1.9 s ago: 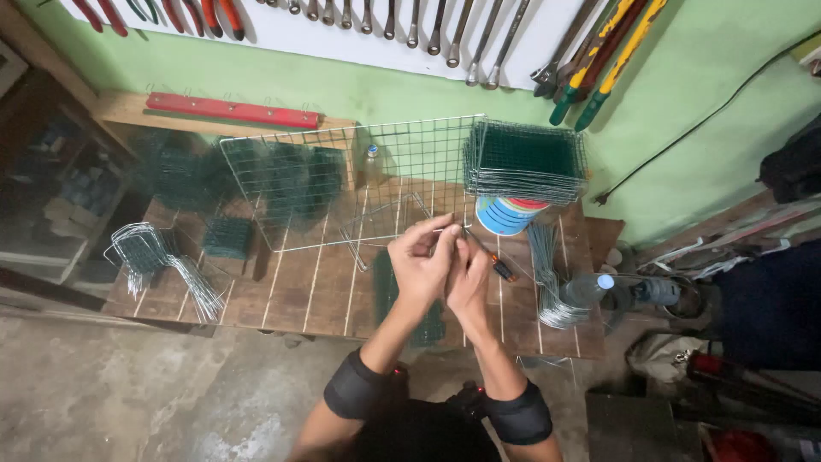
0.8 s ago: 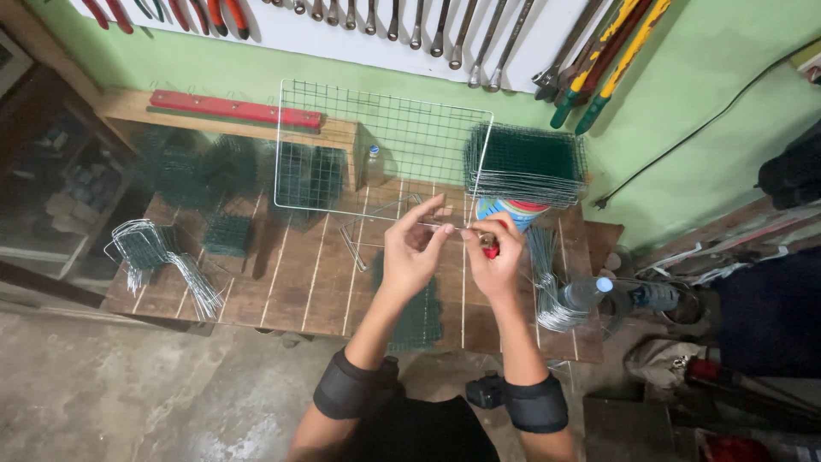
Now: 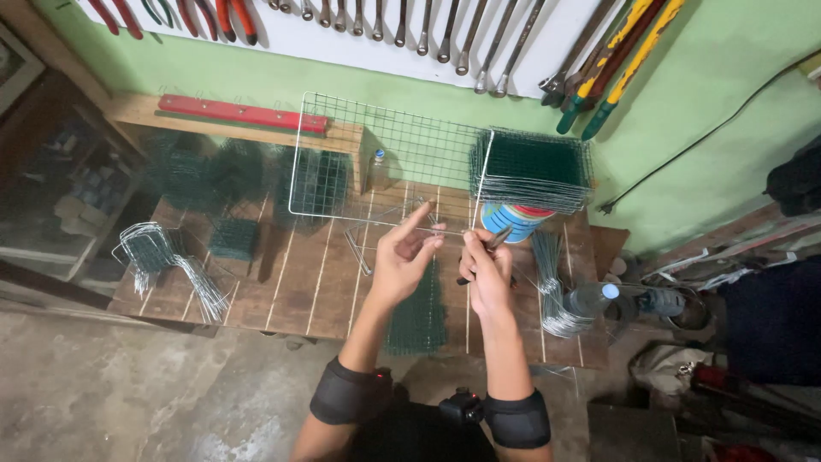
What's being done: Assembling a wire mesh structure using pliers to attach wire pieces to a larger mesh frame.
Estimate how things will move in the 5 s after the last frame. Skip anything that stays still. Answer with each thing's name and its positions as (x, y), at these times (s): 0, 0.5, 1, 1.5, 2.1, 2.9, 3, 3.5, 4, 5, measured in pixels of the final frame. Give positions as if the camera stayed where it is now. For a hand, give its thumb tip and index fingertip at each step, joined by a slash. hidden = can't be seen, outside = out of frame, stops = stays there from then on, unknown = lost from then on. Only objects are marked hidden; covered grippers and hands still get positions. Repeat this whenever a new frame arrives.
red-handled pliers: (489, 249) (485, 253) (486, 259) (490, 260) (490, 264) (491, 260) (490, 261) (488, 260) (485, 261) (480, 266)
right hand: (469, 236)/(466, 235) (464, 240)/(460, 240) (466, 243)/(465, 242) (471, 244)/(469, 246) (468, 248)/(467, 253) (470, 245)/(470, 247) (467, 244)/(467, 248) (466, 244)/(467, 247) (463, 245)/(462, 249) (459, 250)/(459, 255)

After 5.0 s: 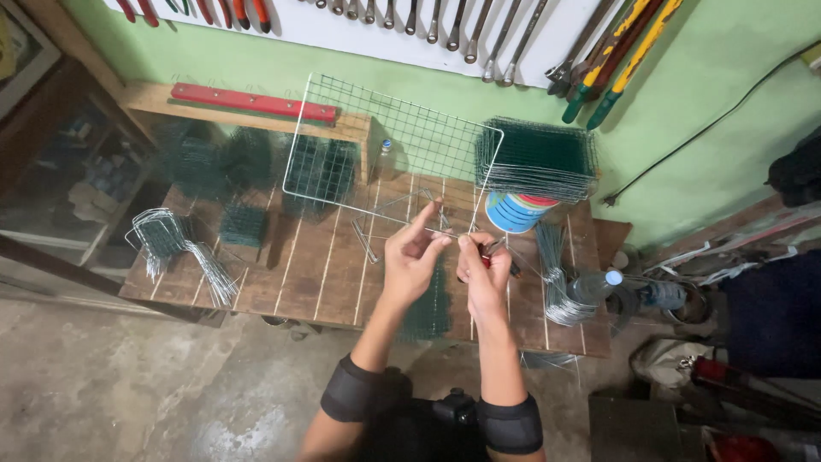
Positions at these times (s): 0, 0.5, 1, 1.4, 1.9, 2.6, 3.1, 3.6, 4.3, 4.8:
green wire mesh panel with silver frame: (391, 153) (396, 149) (399, 150) (418, 154) (420, 163) (422, 166) (428, 166) (428, 160) (438, 160) (431, 165)
red-handled pliers: (485, 255) (485, 259) (483, 258) (496, 258) (500, 252) (499, 253) (505, 255) stops
left hand: (446, 241)/(433, 200) (450, 237)/(439, 204) (449, 236)/(442, 205) (453, 245)/(431, 194) (431, 229)/(427, 203) (430, 230)/(424, 203) (439, 242)/(425, 199) (443, 230)/(420, 194) stops
right hand: (465, 240)/(465, 245) (464, 243)/(465, 250) (465, 242)/(463, 249) (486, 240)/(487, 243) (479, 238)/(483, 240) (479, 240)/(478, 242) (489, 238)/(493, 254) (488, 235)/(494, 250) (495, 234)/(501, 250) (490, 236)/(494, 250)

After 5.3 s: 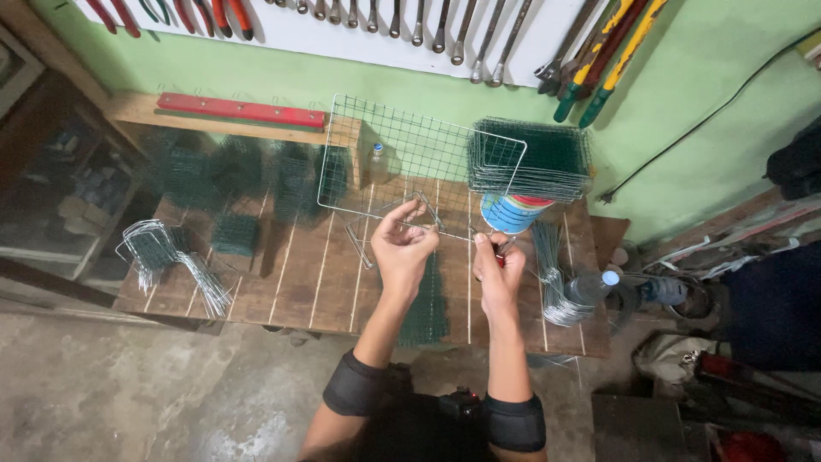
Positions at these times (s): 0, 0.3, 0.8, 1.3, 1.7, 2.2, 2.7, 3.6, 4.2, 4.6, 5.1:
green wire mesh panel with silver frame: (418, 168) (428, 166) (426, 166) (419, 167) (421, 168) (425, 170) (424, 173) (437, 173) (449, 175) (450, 173) (446, 180)
red-handled pliers: (498, 255) (505, 254) (504, 256) (498, 256) (500, 256) (503, 257) (502, 259) (516, 258) (520, 264) stops
left hand: (435, 231)/(417, 201) (434, 238)/(423, 200) (431, 240)/(417, 197) (429, 230)/(410, 198) (425, 233)/(412, 199) (429, 238)/(419, 205) (427, 231)/(419, 205) (434, 242)/(434, 208) (441, 233)/(438, 208) (436, 237)/(437, 203) (427, 239)/(433, 212)
right hand: (481, 237)/(485, 248) (489, 236)/(495, 245) (487, 238)/(493, 255) (479, 239)/(487, 255) (482, 239)/(489, 254) (486, 238)/(495, 254) (484, 241)/(490, 255) (501, 240)/(508, 260) (506, 245)/(511, 263) (510, 245)/(513, 263) (505, 250)/(508, 268)

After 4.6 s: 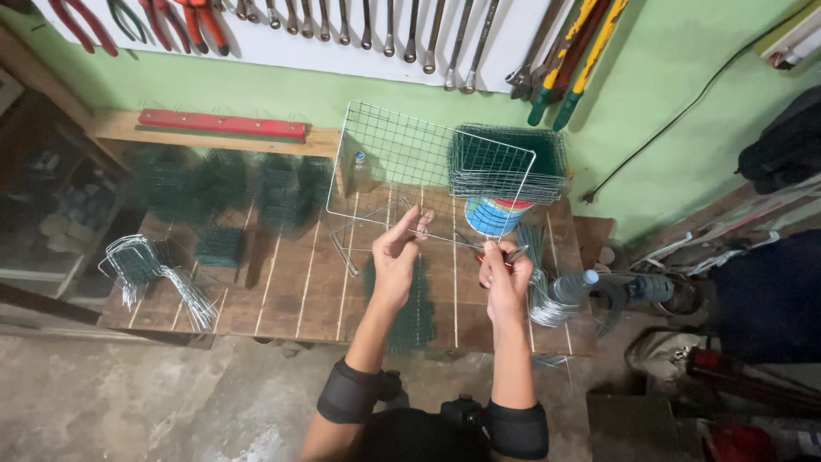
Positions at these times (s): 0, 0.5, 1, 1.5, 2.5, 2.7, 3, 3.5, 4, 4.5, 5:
green wire mesh panel with silver frame: (428, 176) (425, 183) (421, 186) (423, 173) (403, 168) (401, 167) (393, 165) (381, 164) (376, 163) (384, 167) (388, 167)
red-handled pliers: (502, 259) (503, 264) (501, 262) (502, 253) (482, 245) (480, 247) (472, 245) (457, 246) (451, 249) (459, 253) (465, 253)
left hand: (417, 239)/(417, 206) (408, 242)/(414, 215) (414, 240)/(409, 214) (414, 230)/(403, 197) (387, 232)/(371, 187) (382, 229)/(365, 184) (372, 226)/(352, 186) (357, 225)/(337, 183) (348, 217)/(328, 183) (356, 226)/(338, 187) (353, 233)/(344, 187)
right hand: (490, 244)/(494, 262) (486, 250)/(489, 267) (485, 247)/(488, 262) (488, 236)/(487, 247) (478, 225)/(472, 232) (474, 225)/(469, 233) (464, 227)/(460, 234) (452, 229)/(445, 235) (441, 231)/(437, 236) (450, 234)/(446, 240) (457, 234)/(452, 240)

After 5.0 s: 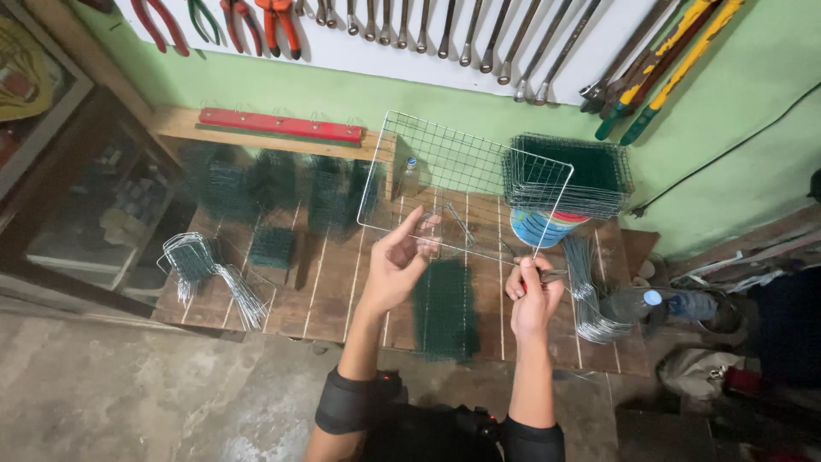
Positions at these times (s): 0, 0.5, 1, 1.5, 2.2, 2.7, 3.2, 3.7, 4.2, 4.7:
green wire mesh panel with silver frame: (463, 189) (463, 193) (462, 190) (463, 191) (461, 196) (462, 195) (470, 196) (476, 199) (475, 199) (479, 204)
red-handled pliers: (535, 280) (537, 281) (531, 282) (533, 284) (529, 287) (531, 286) (542, 289) stops
right hand: (527, 259)/(521, 265) (529, 261)/(521, 266) (525, 263)/(518, 267) (524, 265)/(518, 271) (518, 267)/(511, 272) (519, 266)/(513, 272) (536, 269)/(528, 273) (541, 270)/(533, 276) (536, 269)/(529, 273) (534, 270)/(529, 275)

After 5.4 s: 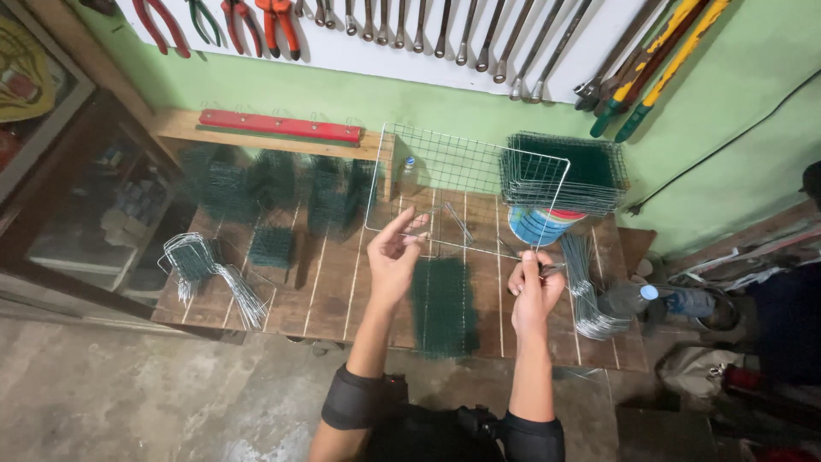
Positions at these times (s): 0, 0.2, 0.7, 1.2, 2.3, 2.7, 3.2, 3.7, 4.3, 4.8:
green wire mesh panel with silver frame: (467, 191) (464, 186) (454, 182) (460, 185) (465, 185) (465, 186) (465, 184) (474, 190) (495, 194) (535, 198)
red-handled pliers: (538, 272) (536, 267) (527, 258) (526, 262) (536, 269) (533, 271) (537, 268) (540, 278) (561, 278) (539, 271)
left hand: (418, 240)/(411, 209) (419, 239)/(410, 207) (418, 231)/(411, 203) (417, 229)/(409, 202) (418, 235)/(397, 199) (416, 231)/(395, 196) (415, 232)/(399, 194) (422, 236)/(405, 201) (442, 241)/(429, 203) (473, 262)/(472, 219)
right hand: (529, 254)/(521, 260) (530, 245)/(521, 251) (517, 235)/(509, 245) (515, 241)/(507, 243) (529, 249)/(522, 259) (525, 249)/(515, 252) (528, 247)/(519, 251) (535, 257)/(524, 261) (555, 258)/(549, 267) (543, 249)/(524, 244)

